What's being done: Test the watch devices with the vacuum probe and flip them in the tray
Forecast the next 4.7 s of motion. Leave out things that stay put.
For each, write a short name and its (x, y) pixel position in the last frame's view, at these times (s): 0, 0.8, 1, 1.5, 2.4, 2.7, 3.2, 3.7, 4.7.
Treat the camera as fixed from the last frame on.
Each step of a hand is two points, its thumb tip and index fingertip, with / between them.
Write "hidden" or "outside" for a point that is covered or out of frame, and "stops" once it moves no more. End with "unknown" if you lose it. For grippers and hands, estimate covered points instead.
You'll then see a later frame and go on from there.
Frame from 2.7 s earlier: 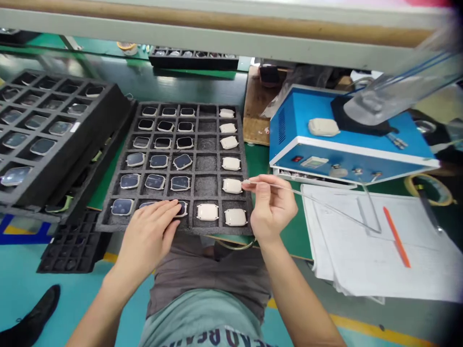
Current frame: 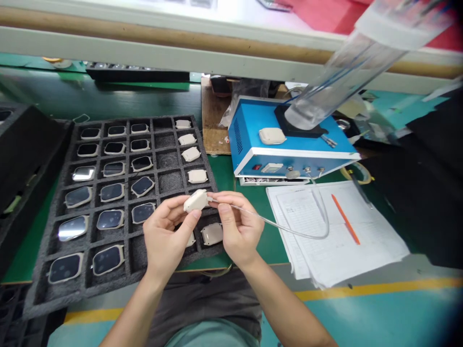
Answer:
clear vacuum probe tube: (289, 230) (291, 230) (289, 231) (290, 230) (289, 229) (290, 229) (296, 238) (297, 235) (287, 232)
beige smartwatch body: (196, 200) (195, 200) (194, 199) (194, 200) (194, 200) (193, 200) (180, 197) (175, 208) hidden
beige smartwatch body: (143, 212) (143, 212) (143, 212) (143, 212) (143, 212) (143, 212) (143, 212) (144, 211) (190, 204)
left hand: (203, 210)/(191, 200) (201, 208)/(189, 199) (200, 209)/(189, 199) (200, 209)/(189, 199) (201, 208)/(189, 198) (200, 208)/(189, 198) (179, 201)/(170, 187) (142, 222)/(146, 208) (194, 209)/(182, 207)

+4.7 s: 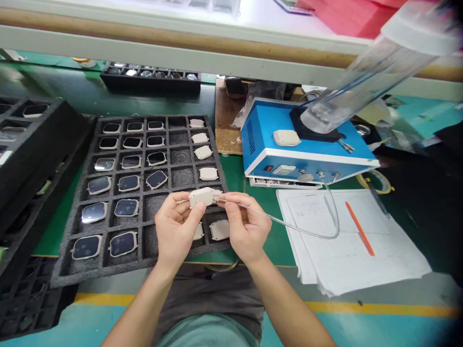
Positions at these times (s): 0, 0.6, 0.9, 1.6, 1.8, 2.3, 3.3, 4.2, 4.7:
clear vacuum probe tube: (298, 229) (297, 230) (295, 229) (298, 226) (297, 226) (296, 227) (297, 226) (306, 239) (305, 235)
beige smartwatch body: (201, 198) (201, 197) (201, 198) (201, 195) (201, 195) (201, 195) (201, 195) (181, 175) (181, 175)
beige smartwatch body: (156, 178) (156, 178) (156, 178) (156, 178) (156, 178) (156, 178) (156, 178) (158, 181) (195, 194)
left hand: (207, 201)/(194, 199) (208, 202)/(195, 198) (208, 203)/(195, 199) (208, 201)/(193, 196) (209, 201)/(193, 196) (209, 201)/(192, 197) (208, 199)/(192, 196) (163, 184)/(161, 174) (198, 199)/(187, 191)

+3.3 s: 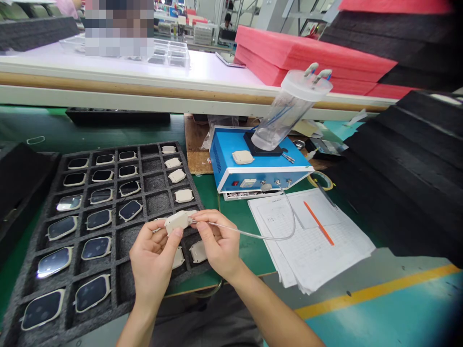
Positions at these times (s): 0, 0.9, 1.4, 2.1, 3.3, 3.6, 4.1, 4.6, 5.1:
clear vacuum probe tube: (262, 237) (271, 248) (269, 245) (261, 246) (260, 243) stops
beige smartwatch body: (177, 223) (158, 205) stops
beige smartwatch body: (130, 210) (132, 216) (168, 225) (183, 224) stops
left hand: (183, 226)/(168, 225) (140, 217)/(137, 206) (174, 228)/(163, 220) (190, 231)/(187, 221) stops

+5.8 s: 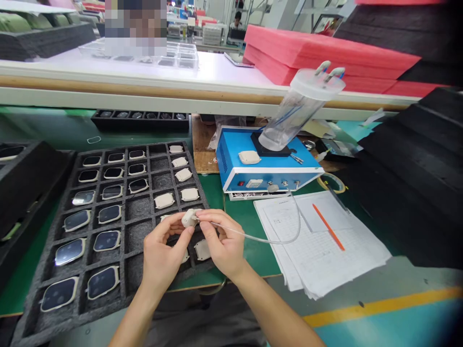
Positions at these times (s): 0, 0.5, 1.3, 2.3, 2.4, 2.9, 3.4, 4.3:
beige smartwatch body: (190, 218) (163, 181) stops
beige smartwatch body: (138, 185) (153, 196) (182, 219) (188, 219) stops
left hand: (194, 228)/(190, 217) (165, 172)/(168, 173) (189, 225)/(183, 217) (196, 227)/(192, 218) stops
right hand: (202, 222)/(196, 221) (212, 225)/(206, 223) (211, 226)/(205, 223) (207, 224)/(201, 222) (206, 224)/(200, 222) stops

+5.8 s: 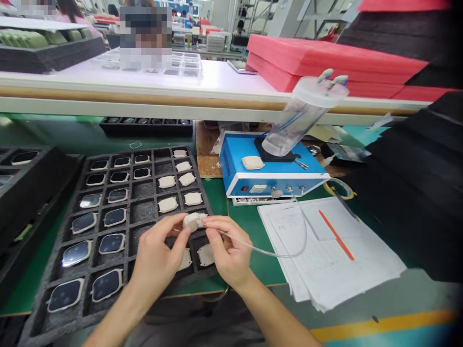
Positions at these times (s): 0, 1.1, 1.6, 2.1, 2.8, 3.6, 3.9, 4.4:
beige smartwatch body: (193, 222) (166, 168) stops
beige smartwatch body: (142, 173) (169, 199) (186, 223) stops
left hand: (189, 225)/(190, 215) (167, 195)/(166, 187) (193, 224)/(181, 220) (197, 227)/(186, 223) stops

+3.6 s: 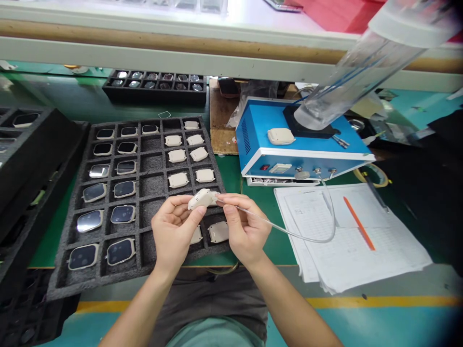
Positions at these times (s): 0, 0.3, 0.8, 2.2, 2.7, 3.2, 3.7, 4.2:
clear vacuum probe tube: (294, 234) (293, 234) (293, 235) (295, 232) (295, 232) (296, 232) (295, 237) (245, 225)
beige smartwatch body: (200, 200) (200, 200) (200, 199) (200, 196) (200, 196) (200, 197) (198, 198) (165, 137)
left hand: (207, 207)/(194, 200) (208, 207)/(194, 201) (207, 206)/(195, 200) (205, 204)/(193, 196) (205, 205)/(193, 197) (206, 205)/(192, 197) (203, 207)/(191, 202) (170, 130)/(163, 125)
right hand: (226, 207)/(222, 203) (226, 207)/(222, 204) (226, 206)/(220, 203) (224, 203)/(218, 200) (223, 203)/(217, 201) (224, 203)/(217, 200) (224, 206)/(217, 204) (220, 216)/(220, 217)

